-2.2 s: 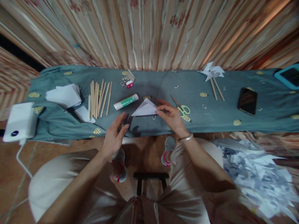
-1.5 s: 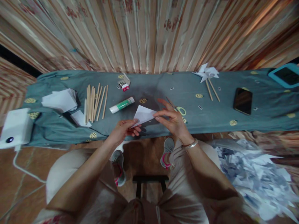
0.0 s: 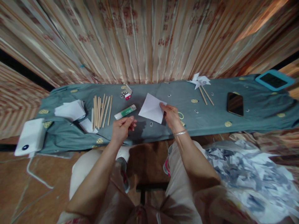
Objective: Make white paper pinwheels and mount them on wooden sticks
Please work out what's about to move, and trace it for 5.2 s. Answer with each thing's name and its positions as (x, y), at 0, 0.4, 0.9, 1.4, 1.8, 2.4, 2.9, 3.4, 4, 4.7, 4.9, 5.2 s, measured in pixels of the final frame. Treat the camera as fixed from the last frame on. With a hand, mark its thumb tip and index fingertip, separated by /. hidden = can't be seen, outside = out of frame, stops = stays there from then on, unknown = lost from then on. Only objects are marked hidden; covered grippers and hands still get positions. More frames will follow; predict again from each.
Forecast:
creased white paper square: (152, 108) (147, 113) (136, 108) (135, 106) (129, 102) (130, 103) (133, 104) (133, 104) (135, 106) (137, 106) stops
scissors with pale green handles: (179, 115) (179, 115) (179, 115) (171, 114) (153, 117) (146, 124) stops
left hand: (136, 116)/(136, 121) (144, 116)/(144, 115) (132, 110)/(132, 110) (132, 108)/(133, 109) (124, 106)/(127, 104) (127, 109)/(129, 105) (130, 110)/(131, 106) (129, 111)/(131, 107) (132, 111)/(133, 109) (133, 112)/(135, 110) stops
right hand: (158, 104)/(159, 106) (154, 106)/(151, 110) (175, 113)/(174, 109) (173, 118)/(173, 115) (157, 122)/(155, 118) (150, 133)/(146, 128) (150, 133)/(146, 129) (150, 134)/(146, 130) (149, 134)/(146, 130) stops

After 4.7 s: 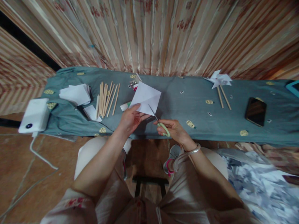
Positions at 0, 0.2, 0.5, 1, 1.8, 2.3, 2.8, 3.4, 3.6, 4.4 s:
creased white paper square: (146, 98) (147, 99) (148, 99) (148, 100) (148, 100) (143, 100) (157, 112) (159, 110) (159, 107) (142, 101)
scissors with pale green handles: (158, 121) (158, 121) (159, 121) (159, 121) (158, 121) (166, 125) (181, 109) (176, 109) (176, 108) (164, 119)
left hand: (141, 105)/(143, 102) (141, 105)/(144, 103) (142, 105)/(145, 103) (143, 106)/(146, 103) (143, 103)/(144, 103) (137, 102)/(139, 100) (152, 110)/(152, 111) (150, 103)/(157, 106) (161, 113)/(161, 112) (148, 105)/(142, 98)
right hand: (156, 129)/(153, 126) (157, 129)/(154, 126) (157, 128)/(154, 125) (157, 129)/(154, 125) (156, 129)/(154, 126) (166, 132)/(163, 128) (174, 112)/(173, 110) (167, 112)/(171, 108) (167, 109)/(170, 107) (161, 122)/(158, 123)

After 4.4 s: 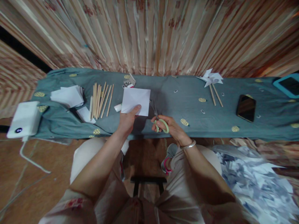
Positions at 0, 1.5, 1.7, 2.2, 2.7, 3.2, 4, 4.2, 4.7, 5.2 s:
creased white paper square: (136, 101) (136, 102) (136, 102) (138, 103) (140, 104) stops
scissors with pale green handles: (157, 119) (154, 124) stops
left hand: (141, 105)/(136, 98) (141, 109)/(138, 101) (140, 109)/(138, 101) (142, 109)/(139, 104) (143, 110)/(141, 105) (144, 111)/(142, 108) stops
right hand: (154, 122)/(152, 123) (150, 134)/(150, 131) (150, 134)/(150, 131) (150, 133)/(150, 131) (150, 132)/(150, 131) stops

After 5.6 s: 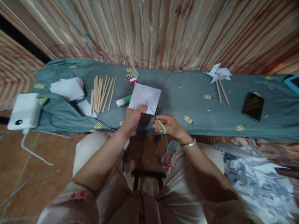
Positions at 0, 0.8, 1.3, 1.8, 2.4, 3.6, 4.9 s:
creased white paper square: (145, 99) (150, 104) (155, 116) (161, 108) (160, 99) (155, 106) (140, 108)
scissors with pale green handles: (156, 118) (177, 107) (172, 102) (181, 97) (180, 97) (174, 100) (161, 101)
left hand: (148, 105)/(145, 102) (151, 110)/(148, 106) (155, 119)/(155, 117) (149, 118)/(147, 121) (149, 120)/(147, 113) (135, 127)/(135, 110) (140, 110)/(140, 108)
right hand: (151, 127)/(152, 125) (173, 109)/(170, 109) (161, 108)/(164, 102) (169, 99)/(174, 97) (170, 96)/(173, 96) (164, 100)/(167, 100) (151, 101)/(154, 101)

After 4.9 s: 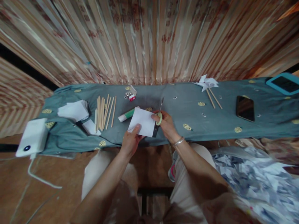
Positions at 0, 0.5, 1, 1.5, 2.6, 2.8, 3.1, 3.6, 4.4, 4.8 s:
creased white paper square: (142, 122) (143, 120) (132, 109) (135, 109) (137, 110) (137, 110) (136, 110) (138, 111) (139, 112) (140, 112)
scissors with pale green handles: (160, 113) (161, 113) (153, 128) stops
left hand: (142, 124)/(141, 122) (142, 120)/(141, 119) (131, 110)/(131, 107) (133, 111)/(134, 110) (134, 112)/(135, 110) (134, 113)/(134, 109) (134, 112)/(134, 108) (136, 114)/(136, 112) stops
right hand: (151, 115)/(154, 114) (151, 115)/(155, 113) (149, 134)/(149, 133) (148, 139)/(149, 137) stops

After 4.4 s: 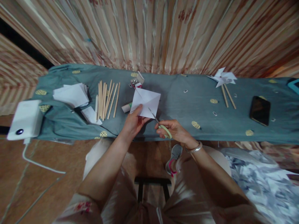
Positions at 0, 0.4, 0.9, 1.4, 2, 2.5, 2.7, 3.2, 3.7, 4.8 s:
creased white paper square: (146, 103) (147, 103) (147, 103) (147, 104) (148, 104) (148, 104) (148, 105) (148, 104) (147, 104) (150, 110)
scissors with pale green handles: (159, 124) (159, 124) (159, 124) (159, 124) (160, 124) (160, 123) (159, 124) (159, 124) (159, 124) (178, 109)
left hand: (142, 106)/(143, 103) (144, 106)/(144, 104) (144, 107)/(144, 105) (144, 107)/(145, 105) (145, 107)/(145, 106) (145, 107)/(145, 105) (145, 107)/(145, 105) (144, 107)/(144, 105) (144, 107)/(145, 106) (148, 111)/(146, 108)
right hand: (155, 132)/(156, 131) (155, 133)/(156, 131) (156, 132)/(156, 131) (155, 132)/(156, 131) (156, 131)/(156, 132) (155, 132)/(156, 132) (155, 132)/(156, 132) (155, 132)/(156, 131) (154, 133)/(157, 131) (168, 112)/(170, 110)

